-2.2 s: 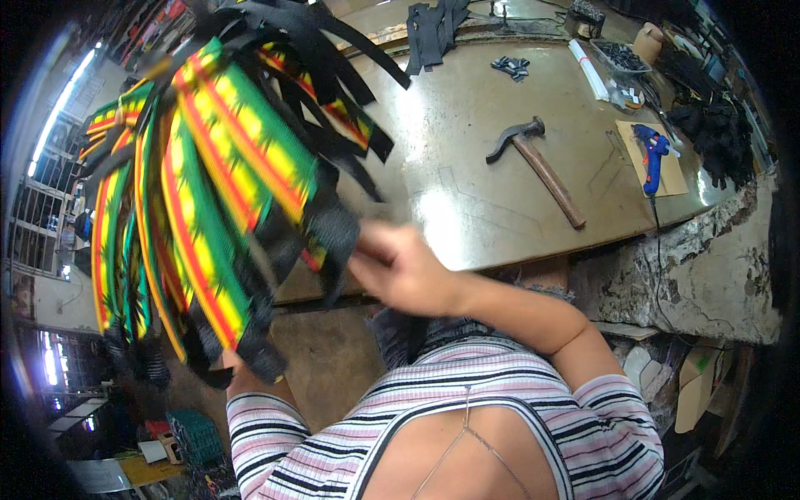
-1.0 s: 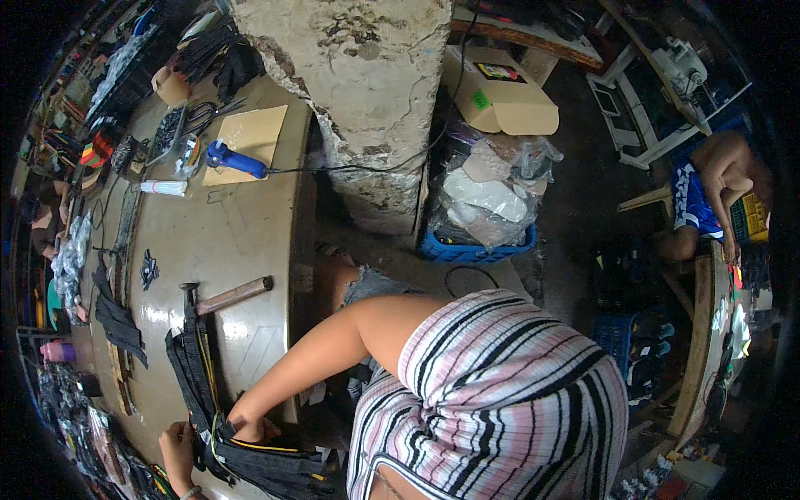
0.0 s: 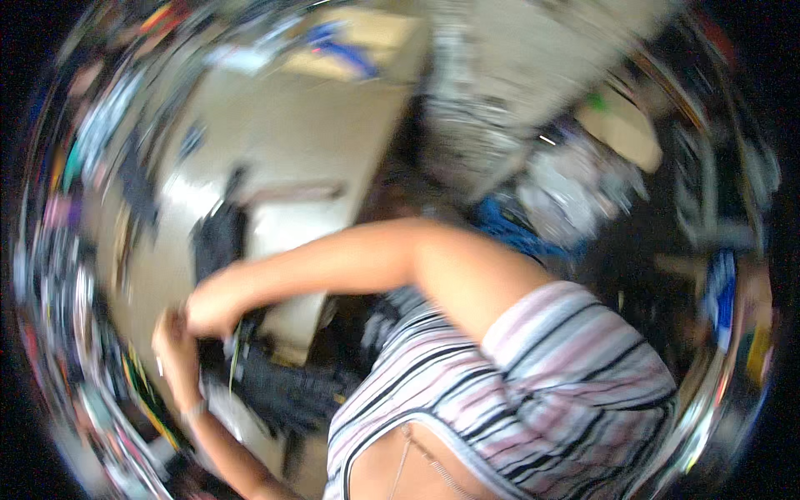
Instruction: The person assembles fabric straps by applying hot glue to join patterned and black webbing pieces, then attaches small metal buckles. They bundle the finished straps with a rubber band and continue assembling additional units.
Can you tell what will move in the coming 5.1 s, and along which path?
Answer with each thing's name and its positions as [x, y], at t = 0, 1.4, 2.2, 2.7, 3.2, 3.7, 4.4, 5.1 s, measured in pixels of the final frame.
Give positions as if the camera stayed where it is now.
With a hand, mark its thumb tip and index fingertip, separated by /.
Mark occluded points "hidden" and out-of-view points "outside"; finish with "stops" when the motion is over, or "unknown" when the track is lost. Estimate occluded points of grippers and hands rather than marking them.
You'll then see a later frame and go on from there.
bundle of black and patterned straps: [244, 331] [215, 338] [220, 335] [218, 339] [218, 333] stops
yellow-green tie band: [235, 350] [228, 333] [231, 331] [233, 330] [231, 330] [232, 318] [235, 323] [237, 327]
left hand: [181, 321]/[182, 316] [188, 359]/[170, 351] [165, 311]/[174, 318] [141, 343]/[152, 347] [177, 332]/[191, 342] [197, 338]/[193, 333] [190, 349]/[185, 344] [229, 369]/[216, 358]
right hand: [222, 335]/[215, 326] [224, 304]/[220, 297] [235, 304]/[229, 296] [238, 301]/[232, 294] [236, 305]/[230, 300] [234, 294]/[232, 288] [237, 294]/[235, 288] [239, 294]/[239, 287]

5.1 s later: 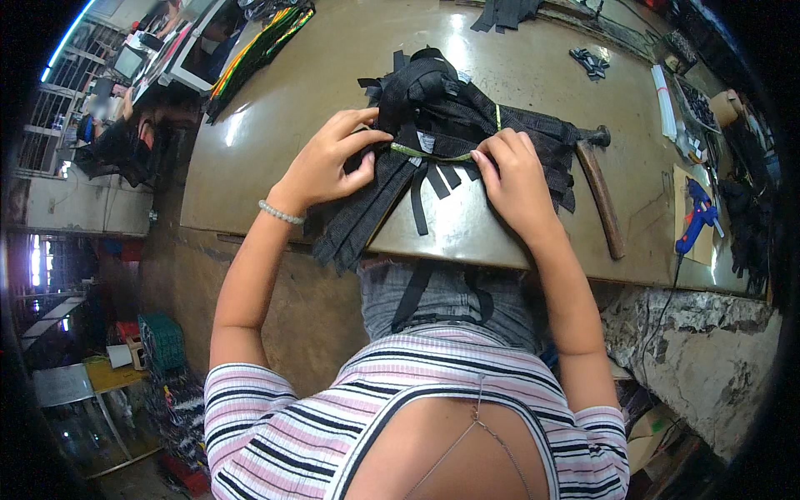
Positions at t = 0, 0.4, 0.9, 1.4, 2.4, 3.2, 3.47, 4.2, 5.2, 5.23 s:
bundle of black and patterned straps: [428, 135] [431, 129] [429, 135] [431, 136] [430, 134] [445, 135] [450, 131] [439, 146] [449, 138] [449, 138]
yellow-green tie band: [438, 157] [438, 155] [435, 157] [441, 155] [437, 155] [438, 157] [459, 151] [416, 155] [461, 115] [461, 116]
left hand: [373, 153]/[387, 137] [382, 133]/[389, 119] [380, 136]/[383, 132] [399, 131]/[390, 124] [385, 221]/[346, 137] [404, 155]/[450, 50] [422, 146]/[476, 102] [467, 88]/[450, 88] [453, 126]/[444, 122] [454, 126]/[446, 121]
right hand: [477, 156]/[484, 153] [478, 155]/[485, 152] [477, 155]/[484, 152] [480, 149]/[486, 146] [471, 142]/[479, 143] [448, 166]/[450, 153] [454, 168]/[460, 154] [443, 191]/[434, 177] [465, 105]/[481, 85] [462, 109]/[484, 81]

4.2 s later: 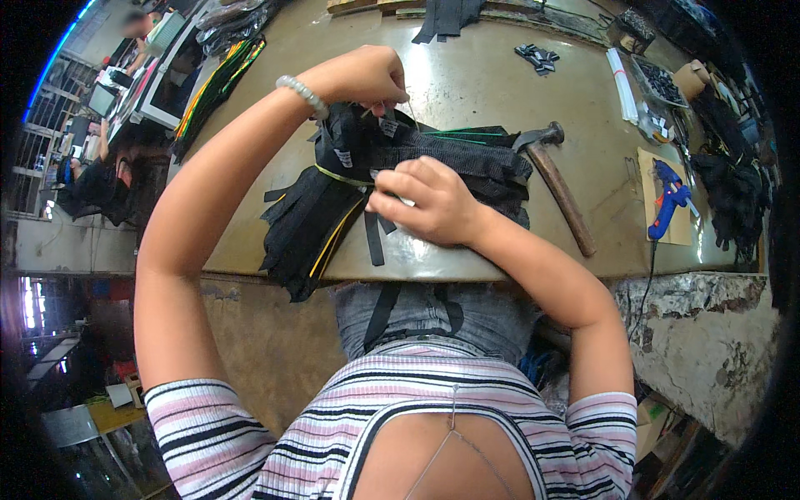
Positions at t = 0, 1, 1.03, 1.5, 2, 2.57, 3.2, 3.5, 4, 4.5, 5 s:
bundle of black and patterned straps: [381, 169] [389, 161] [389, 162] [386, 158] [380, 157] [385, 158] [377, 161] [378, 162] [378, 155] [371, 153] [375, 148]
yellow-green tie band: [356, 182] [399, 135] [398, 136] [391, 124] [379, 129] [390, 124] [390, 142] [398, 146] [394, 147] [399, 132] [392, 132]
left hand: [406, 105]/[391, 107] [392, 147]/[385, 144] [393, 148]/[385, 143] [378, 121]/[367, 122] [378, 138]/[373, 133] [386, 143]/[379, 137] [385, 138]/[385, 144] [385, 136]/[384, 142] [375, 163]/[371, 160] [406, 143]/[398, 134] [396, 144]/[390, 140]
right hand: [387, 214]/[375, 202] [400, 125]/[416, 101] [398, 130]/[418, 97] [410, 191]/[424, 155] [383, 122]/[379, 121] [396, 118]/[405, 107] [396, 144]/[405, 137] [398, 148]/[401, 135] [420, 124]/[426, 121] [406, 129]/[406, 128] [395, 127]/[400, 128]

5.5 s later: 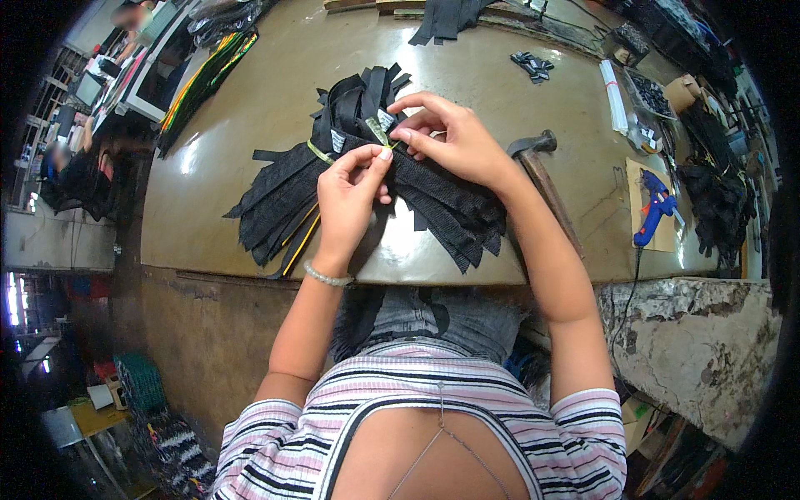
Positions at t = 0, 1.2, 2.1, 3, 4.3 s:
bundle of black and patterned straps: [369, 152] [366, 156] [751, 132] [723, 166] [723, 166]
pile of black webbing strips: [446, 19] [446, 19] [446, 19] outside [454, 7]
left hand: [385, 156]/[389, 152] [367, 168]/[356, 175] [417, 250]/[394, 259] [422, 250]/[397, 259] [409, 242]/[389, 252]
right hand: [399, 138]/[391, 124] [411, 145]/[415, 133] unknown

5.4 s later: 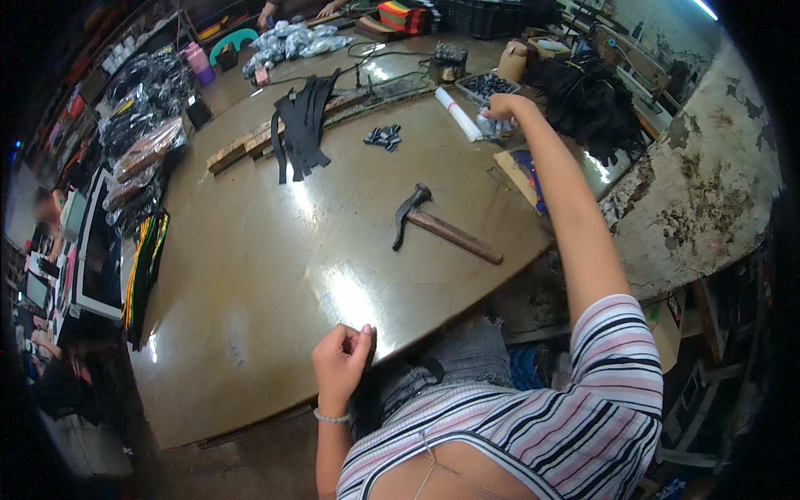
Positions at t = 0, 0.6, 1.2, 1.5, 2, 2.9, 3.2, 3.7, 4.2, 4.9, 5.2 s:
clear tub of labels: [496, 125] [357, 115] [277, 211] stops
stack of red, yellow and green patterned straps: [144, 275] [144, 275] [144, 275] [144, 275] [144, 275] [144, 275] [144, 275] [144, 275] [149, 255] [195, 284] [198, 290]
handful of small dark buckles: hidden hidden hidden [480, 93] [426, 66] hidden hidden hidden hidden hidden hidden
left hand: [367, 329]/[355, 345] [371, 329]/[359, 345] [362, 331]/[350, 349] [354, 332]/[346, 350] [363, 328]/[352, 345] [363, 323]/[353, 340] [368, 325]/[358, 340] [249, 310]/[244, 313] [156, 298]/[132, 270] [173, 300]/[151, 243] [185, 294]/[168, 279]
right hand: [483, 122]/[496, 120] [370, 151]/[367, 149] [465, 71]/[467, 68] [476, 94]/[476, 90] [425, 75]/[423, 69] [463, 114]/[464, 110] [426, 102]/[429, 96] [363, 152]/[363, 127] [370, 147]/[372, 128] [367, 145]/[367, 124] [365, 146]/[363, 126]

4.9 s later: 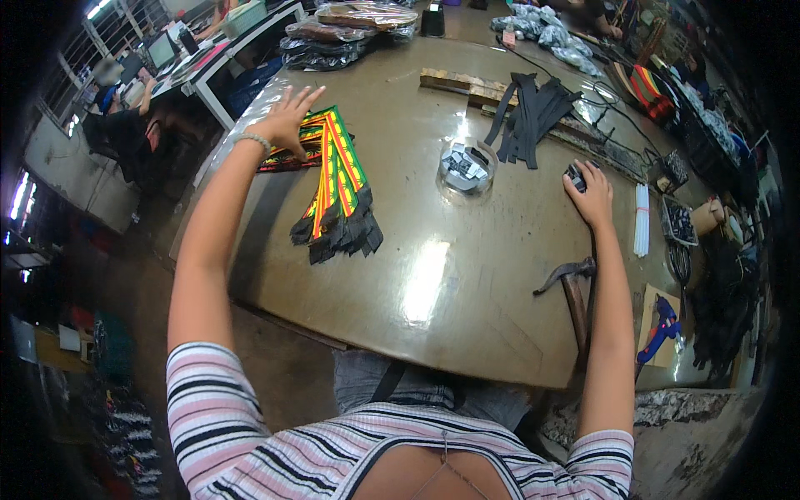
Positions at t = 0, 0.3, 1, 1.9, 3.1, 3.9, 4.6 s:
clear tub of labels: [465, 169] [465, 169] [465, 169] [466, 138] [445, 136] [445, 136] hidden
stack of red, yellow and green patterned straps: [328, 156] [324, 162] [303, 145] stops
wooden-handled hammer: [574, 302] [574, 302] [574, 302] [607, 304] [601, 313] stops
blue hot glue gun: [661, 326] [661, 326] [661, 326] [661, 326] [661, 326] [661, 326] [688, 304]
single black webbing strip: [500, 112] [500, 112] [500, 112] [500, 112] [487, 265] [468, 263] [465, 276]
pile of small dark buckles: [576, 179] [574, 177] [585, 196] stops
left hand: [296, 152]/[316, 91] [311, 156]/[306, 132] [443, 178]/[419, 113] [474, 139]/[468, 111] [445, 344]/[438, 339] [440, 353]/[441, 344] [437, 373]/[446, 351]
right hand: [566, 179]/[577, 162] [564, 179]/[574, 160] [574, 269]/[588, 246] [601, 321]/[612, 324] [473, 292]/[463, 291] [484, 172]/[500, 161] [679, 304]/[688, 309]

